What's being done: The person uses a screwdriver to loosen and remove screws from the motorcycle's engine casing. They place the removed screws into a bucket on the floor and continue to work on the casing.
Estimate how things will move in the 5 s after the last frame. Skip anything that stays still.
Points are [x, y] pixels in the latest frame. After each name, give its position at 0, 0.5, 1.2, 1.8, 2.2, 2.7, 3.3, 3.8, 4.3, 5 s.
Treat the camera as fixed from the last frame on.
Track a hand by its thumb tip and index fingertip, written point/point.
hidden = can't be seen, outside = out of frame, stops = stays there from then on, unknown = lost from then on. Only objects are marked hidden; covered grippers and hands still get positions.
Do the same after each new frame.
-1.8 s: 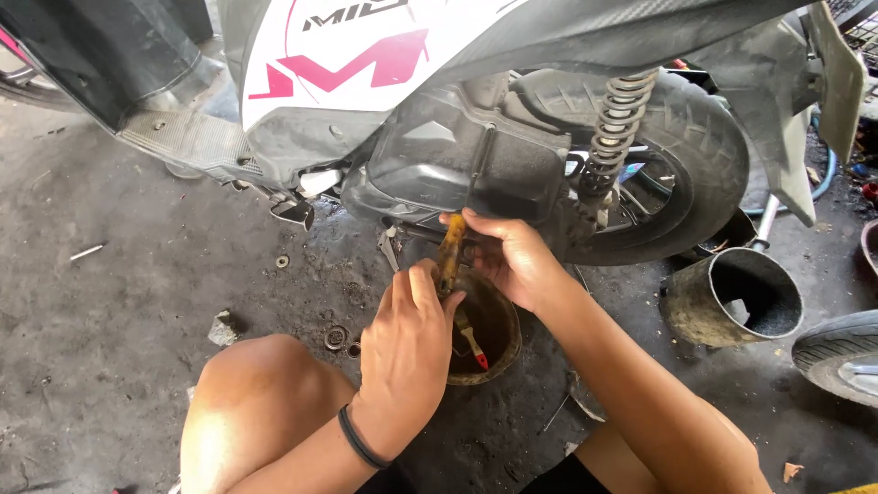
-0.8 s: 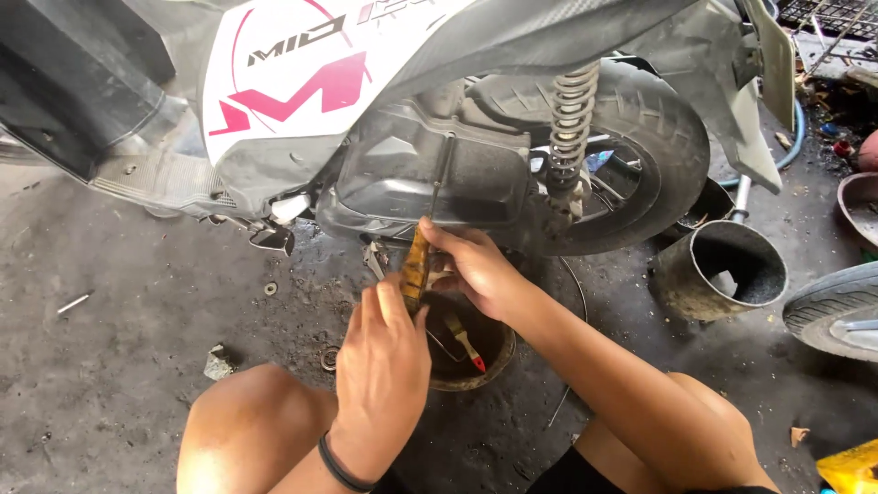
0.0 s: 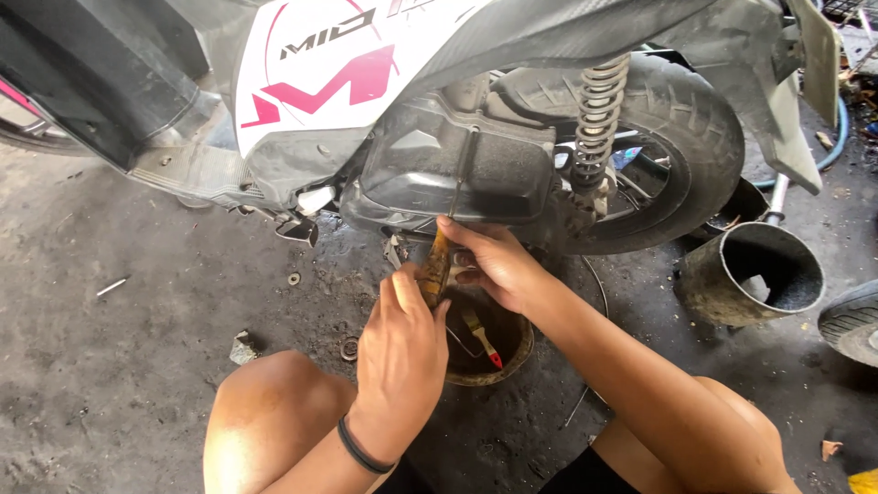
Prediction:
left hand: [444, 308]/[416, 274] [473, 302]/[411, 271] [456, 300]/[420, 278] [466, 299]/[417, 278] [453, 284]/[410, 287] [452, 296]/[422, 288] [462, 292]/[416, 306] [453, 296]/[425, 280] [465, 291]/[417, 276] [456, 293]/[412, 274]
right hand: [437, 221]/[441, 241] [438, 230]/[431, 231] [446, 216]/[448, 235] [453, 213]/[444, 230] [454, 222]/[437, 222] [447, 217]/[445, 232] [455, 221]/[443, 226] [451, 216]/[455, 234] [460, 220]/[440, 224] [457, 224]/[431, 226]

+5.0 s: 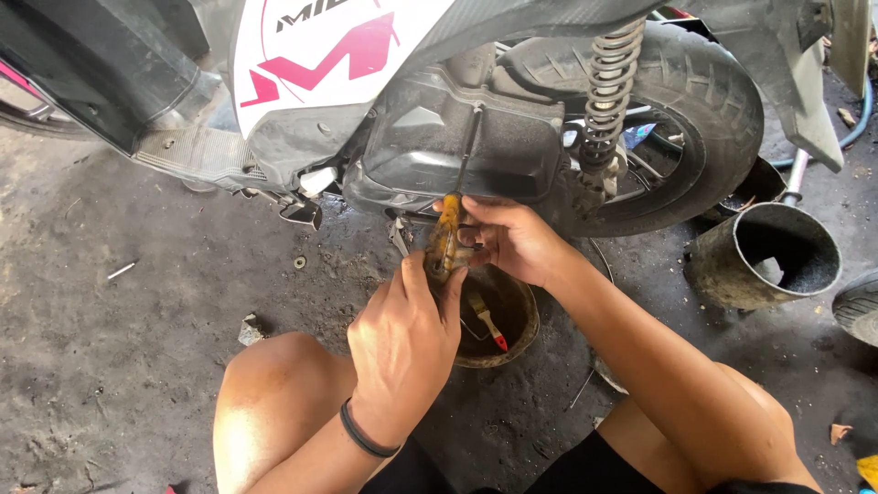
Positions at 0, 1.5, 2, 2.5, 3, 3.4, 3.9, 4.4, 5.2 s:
left hand: [462, 273]/[416, 254] [453, 271]/[421, 245] [453, 275]/[417, 269] [449, 285]/[422, 255] [459, 268]/[408, 254] [452, 271]/[413, 260] [436, 283]/[416, 256] [438, 266]/[413, 298] [466, 286]/[419, 257]
right hand: [463, 203]/[436, 206] [457, 202]/[445, 211] [452, 195]/[452, 221] [448, 203]/[447, 213] [457, 207]/[452, 210] [457, 194]/[450, 211] [448, 196]/[451, 220] stops

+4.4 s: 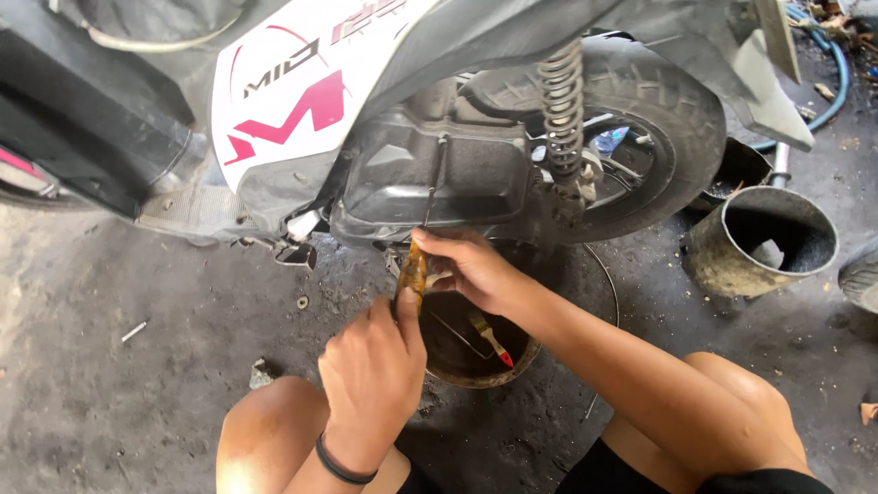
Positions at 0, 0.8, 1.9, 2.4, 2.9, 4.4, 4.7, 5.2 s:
left hand: [409, 296]/[390, 329] [439, 311]/[390, 289] [422, 300]/[376, 296] [427, 318]/[399, 283] [436, 301]/[395, 285] [425, 298]/[383, 292] [455, 306]/[387, 280] [422, 298]/[393, 319]
right hand: [414, 239]/[413, 246] [412, 233]/[415, 249] [429, 231]/[418, 240] [418, 228]/[427, 245] [432, 217]/[413, 241] [429, 232]/[402, 239] [424, 235]/[421, 248] [434, 232]/[412, 240]

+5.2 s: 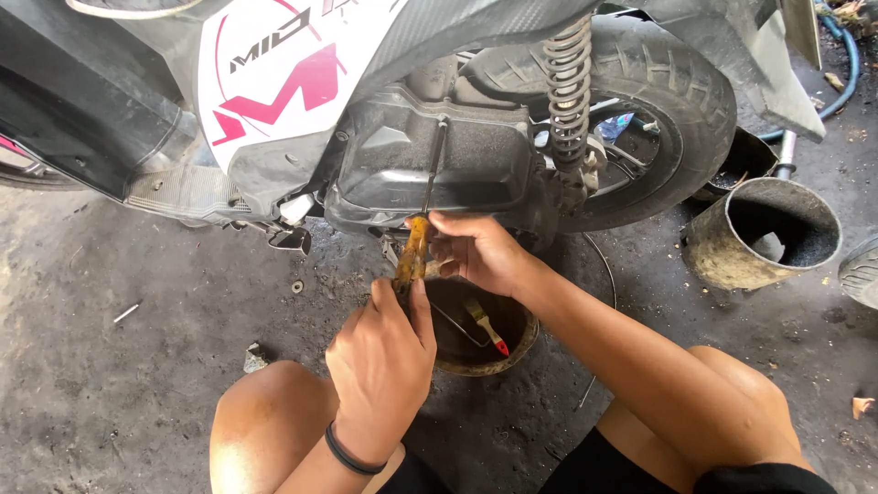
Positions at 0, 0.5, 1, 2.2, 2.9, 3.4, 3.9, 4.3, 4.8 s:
yellow-handled screwdriver: [416, 240] [417, 244] [415, 244] [408, 244] [477, 285] [555, 298] [559, 287] stops
left hand: [419, 287]/[388, 309] [426, 302]/[390, 284] [442, 294]/[386, 268] [412, 293]/[381, 276] [429, 156]/[423, 141] [447, 121]/[425, 121] [451, 124]/[436, 127] [440, 135]/[438, 129] [443, 125]/[443, 124]
right hand: [432, 218]/[410, 226] [419, 217]/[416, 239] [421, 225]/[416, 238] [421, 217]/[402, 231] [467, 280]/[477, 297] [549, 303]/[539, 287] [556, 292]/[545, 275] [557, 287]/[546, 271] [559, 283]/[548, 269]

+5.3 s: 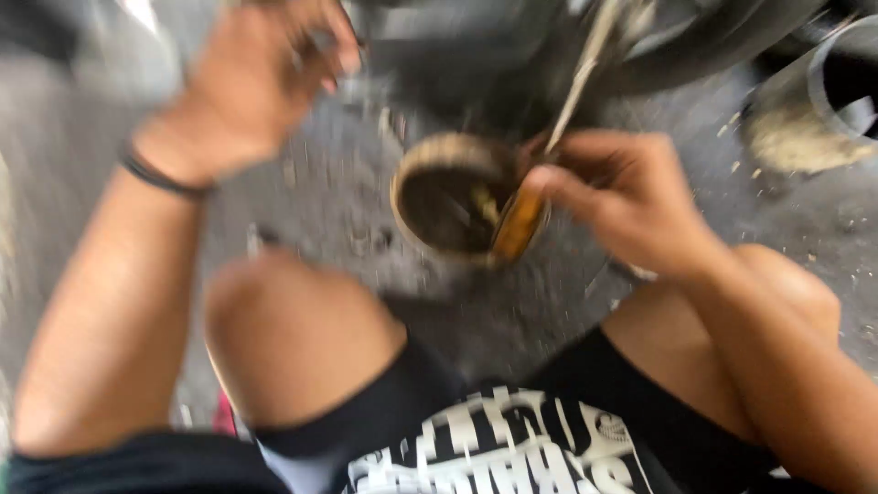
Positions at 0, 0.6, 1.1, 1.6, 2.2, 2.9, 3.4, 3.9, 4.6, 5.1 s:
yellow-handled screwdriver: [539, 178] [514, 194] [498, 199] [521, 166] [527, 145] [520, 133] [517, 132] [523, 128] [522, 122] [529, 136]
left hand: [338, 55]/[350, 64] [334, 195]/[343, 196] [376, 203]/[375, 202] [339, 188]/[339, 178] [529, 234]/[519, 164] [521, 223]/[530, 192] [516, 225]/[528, 194] [520, 222]/[536, 196] [529, 218]/[537, 170] [543, 215]/[486, 196]
right hand: [531, 183]/[523, 163] [501, 211]/[496, 187] [490, 200]/[489, 209] [516, 142]/[508, 140] [523, 110]/[500, 115] [516, 112]/[496, 114] [520, 111]/[496, 109] [531, 107]/[499, 100] [537, 111]/[484, 129] [535, 113]/[506, 134]

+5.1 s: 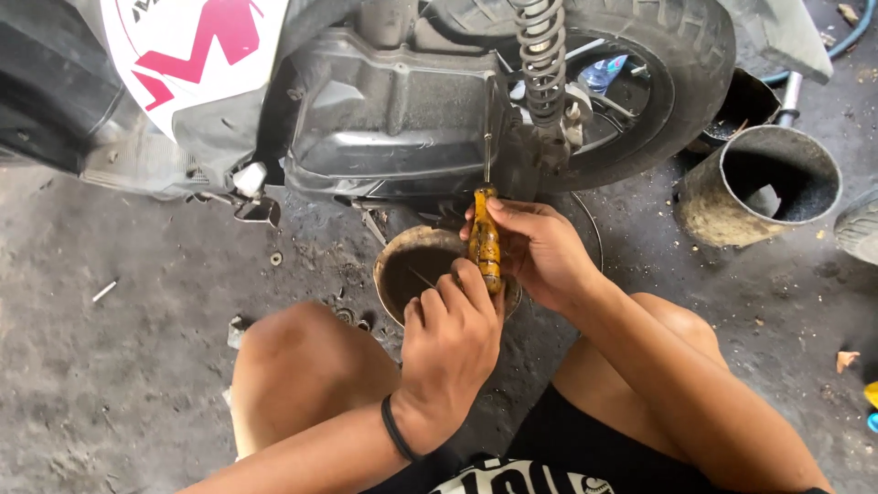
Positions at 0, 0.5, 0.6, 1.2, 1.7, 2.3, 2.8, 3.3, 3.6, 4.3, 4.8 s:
yellow-handled screwdriver: [486, 220] [492, 225] [485, 226] [455, 218] [466, 220] [466, 226] [460, 222] [462, 223] [460, 222] [464, 216] [458, 221]
left hand: [501, 283]/[453, 269] [511, 262]/[476, 294] [510, 260]/[469, 298] [428, 252]/[458, 299] [445, 255]/[482, 279] [484, 285]/[435, 293] [460, 281]/[454, 294] [431, 271]/[483, 297] [497, 300]/[434, 270] [478, 282]/[431, 289] [422, 268]/[479, 295]
right hand: [490, 201]/[468, 218] [484, 201]/[473, 213] [472, 200]/[465, 212] [471, 202]/[439, 213] [477, 204]/[454, 211] [463, 204]/[455, 214] [477, 194]/[447, 203] [478, 212]/[456, 207] [473, 205]/[461, 209] [475, 197]/[457, 203] [473, 208]/[449, 206]

